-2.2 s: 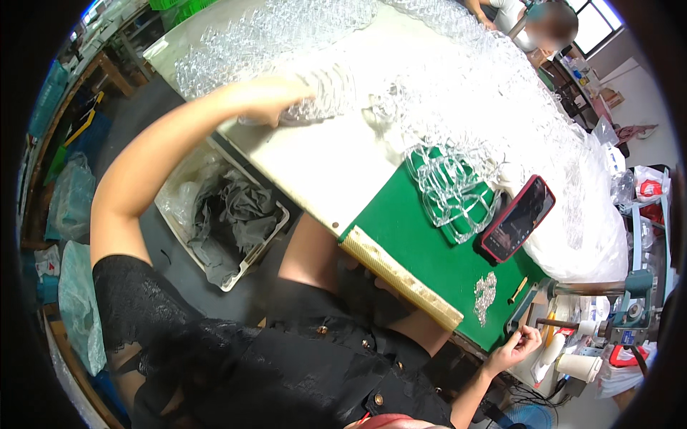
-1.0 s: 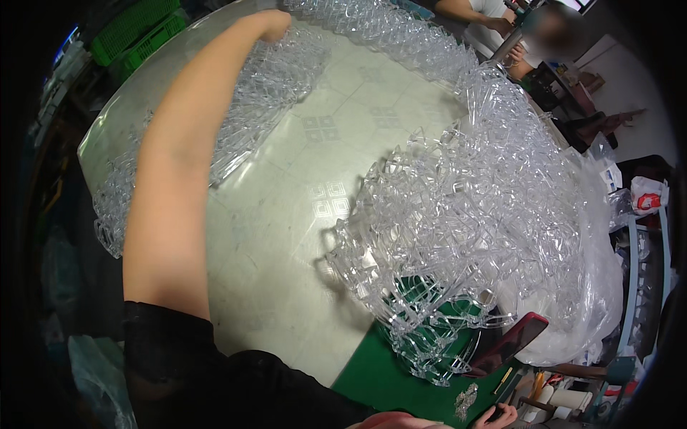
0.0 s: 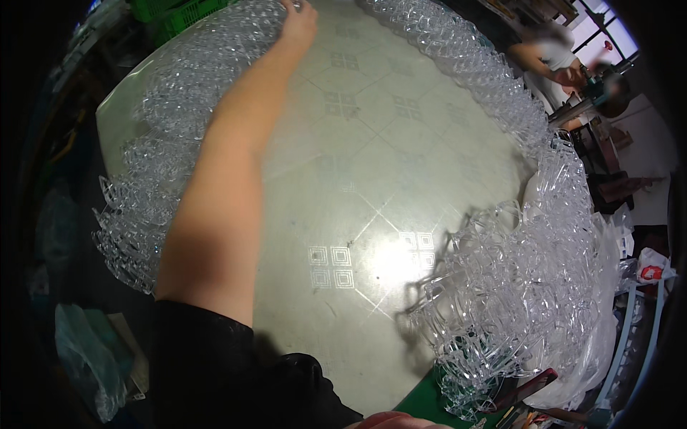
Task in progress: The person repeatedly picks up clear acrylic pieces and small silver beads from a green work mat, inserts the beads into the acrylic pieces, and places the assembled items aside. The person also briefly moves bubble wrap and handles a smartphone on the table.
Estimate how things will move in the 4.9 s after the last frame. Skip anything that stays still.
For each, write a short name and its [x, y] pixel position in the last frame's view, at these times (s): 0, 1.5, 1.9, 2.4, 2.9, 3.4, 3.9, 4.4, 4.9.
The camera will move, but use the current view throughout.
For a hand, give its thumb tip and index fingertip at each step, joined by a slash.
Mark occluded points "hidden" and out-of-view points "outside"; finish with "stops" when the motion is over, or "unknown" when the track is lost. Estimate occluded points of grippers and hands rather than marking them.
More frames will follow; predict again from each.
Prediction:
large batch of stacked clear eyeglass frames: [177, 118] [158, 89] [189, 46] [204, 49] [204, 49] [204, 49] [204, 49] [204, 49] hidden
left hand: [300, 30]/[303, 19] [191, 155]/[200, 121] [154, 106]/[161, 76] [280, 158]/[315, 119] [449, 316]/[530, 289] [463, 370]/[536, 358] [492, 383]/[535, 376] outside outside

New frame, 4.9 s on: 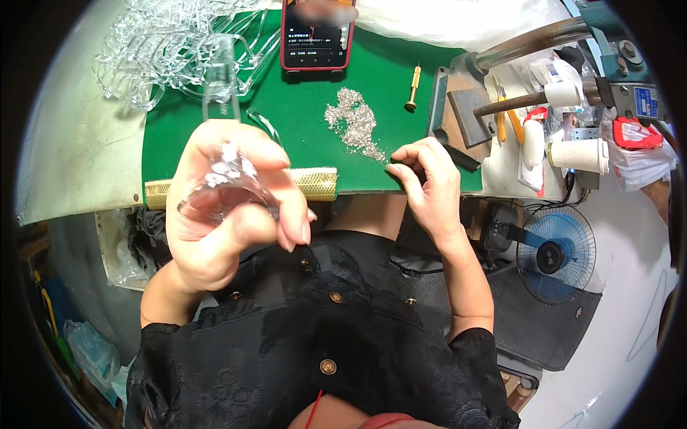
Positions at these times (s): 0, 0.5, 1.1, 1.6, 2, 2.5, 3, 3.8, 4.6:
clear eyeglass frame: [228, 161] [307, 202] [315, 189] [326, 182] [335, 175] [418, 181] [434, 182] stops
left hand: [267, 237]/[266, 132] [287, 318]/[316, 160] [303, 294]/[317, 147] [313, 271]/[324, 141] [333, 272]/[337, 145] [400, 240]/[419, 139] [417, 227]/[441, 137] [423, 235]/[437, 143] [416, 232]/[435, 142]
right hand: [392, 167]/[402, 161] [401, 159]/[403, 155] [391, 163]/[399, 161] [395, 161]/[404, 162] [391, 162]/[399, 160] [452, 161]/[449, 165] [423, 199]/[445, 190] [433, 203]/[446, 188] [422, 206]/[455, 180]

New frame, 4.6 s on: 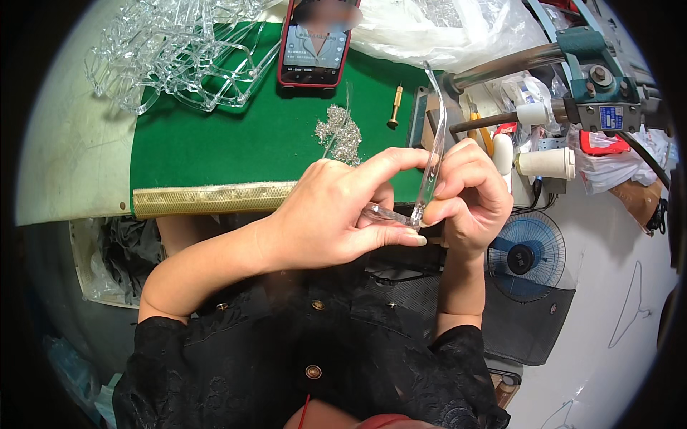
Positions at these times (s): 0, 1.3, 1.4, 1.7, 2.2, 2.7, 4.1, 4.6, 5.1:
clear eyeglass frame: [421, 196] [392, 173] [395, 175] [417, 184] [423, 187] [451, 159] [515, 120] [203, 181] [242, 173]
left hand: [404, 237]/[422, 157] [381, 225]/[393, 129] [384, 225]/[396, 131] [400, 229]/[417, 149] [405, 230]/[422, 150] [428, 187]/[452, 118] [482, 145]/[503, 121] [193, 131]/[120, 68] [272, 188]/[281, 118]
right hand: [411, 214]/[439, 190] [385, 173]/[390, 172] [389, 172]/[394, 172] [434, 197]/[434, 193] [425, 201]/[433, 194] [457, 186]/[455, 151] [640, 185]/[646, 169] [374, 201]/[375, 175] [383, 176]/[384, 171]

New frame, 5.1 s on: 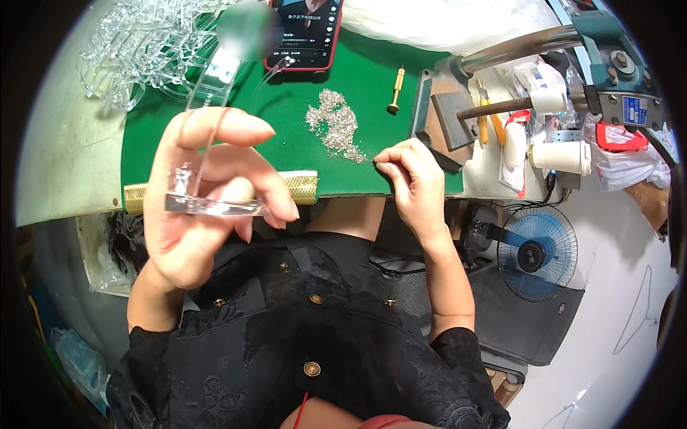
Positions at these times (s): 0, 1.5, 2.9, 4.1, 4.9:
clear eyeglass frame: [202, 172] [267, 163] [422, 195] [423, 189] [415, 167]
left hand: [233, 187]/[246, 107] [281, 210]/[275, 86] [419, 251]/[422, 150] [421, 251]/[423, 143] [421, 234]/[413, 119]
right hand: [383, 165]/[384, 160] [378, 168]/[385, 166] [414, 213]/[432, 196] [412, 207]/[444, 194] [424, 180]/[445, 170]

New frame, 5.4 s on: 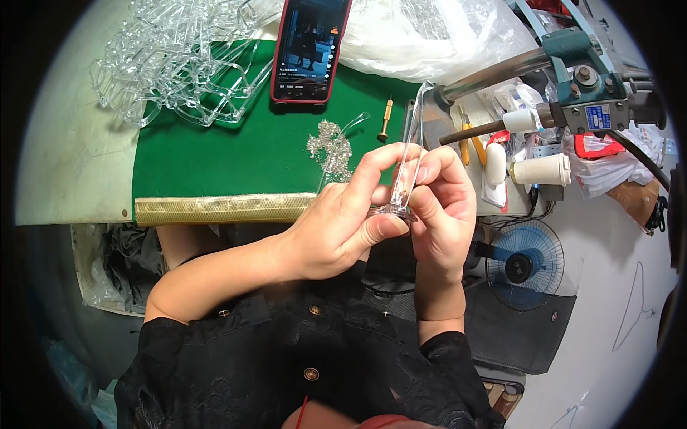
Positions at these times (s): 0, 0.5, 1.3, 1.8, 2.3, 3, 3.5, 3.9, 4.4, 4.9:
clear eyeglass frame: [399, 188] [396, 183] [417, 158] [492, 137] [507, 127] [440, 116] [66, 157] [76, 148] stops
clear eyeglass frame: hidden hidden hidden hidden hidden hidden hidden hidden [141, 156] [302, 239]
left hand: [407, 229]/[398, 146] [406, 222]/[406, 142] [427, 199]/[421, 122] [466, 164]/[453, 153] [488, 148]/[475, 140] [423, 150]/[428, 142] [56, 183]/[68, 192] [164, 71]/[157, 65] [64, 94]/[128, 56] [299, 319]/[313, 219]
right hand: [411, 190]/[423, 179] [394, 254]/[407, 177] [431, 192]/[412, 164] [508, 147]/[504, 141] [580, 150]/[579, 138] [596, 177]/[612, 162] [432, 180]/[440, 172] [397, 183]/[395, 174] [370, 191]/[370, 186] [372, 190]/[373, 186]

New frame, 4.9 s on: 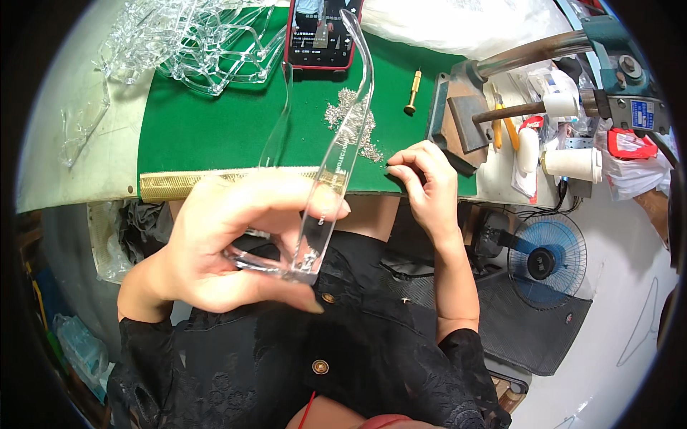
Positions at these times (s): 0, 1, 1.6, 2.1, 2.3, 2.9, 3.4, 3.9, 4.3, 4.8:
clear eyeglass frame: [311, 220] [321, 188] [433, 194] [434, 195] [434, 195] [436, 196] [434, 197] [434, 203] stops
left hand: [304, 309]/[325, 197] [325, 273]/[338, 159] [410, 241]/[439, 152] [419, 240]/[448, 156] [418, 240]/[448, 156] [417, 238]/[451, 156] [421, 243]/[454, 156] [421, 263]/[456, 170] [429, 251]/[460, 181] [422, 253]/[454, 175]
right hand: [397, 167]/[399, 163] [388, 167]/[397, 167] [425, 219]/[444, 200] [429, 221]/[445, 196] [428, 221]/[444, 195] [428, 216]/[449, 192] [424, 221]/[448, 198] [431, 219]/[439, 199] [428, 232]/[438, 184] [431, 230]/[438, 176]

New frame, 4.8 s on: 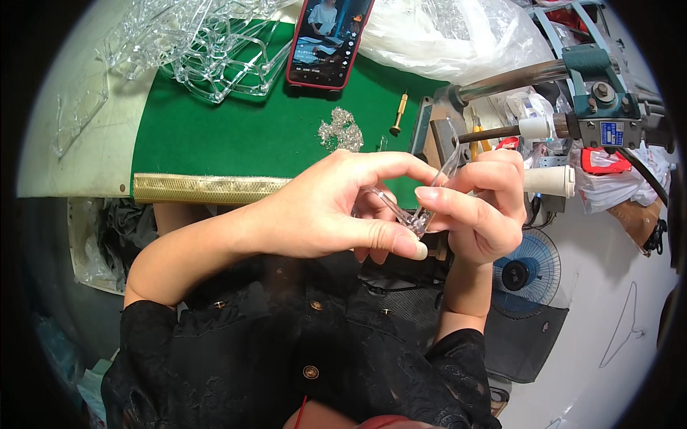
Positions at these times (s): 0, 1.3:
clear eyeglass frame: [419, 212] [528, 128]
left hand: [409, 256]/[435, 188] [504, 148]/[506, 146]
right hand: [416, 235]/[423, 188] [536, 142]/[527, 142]

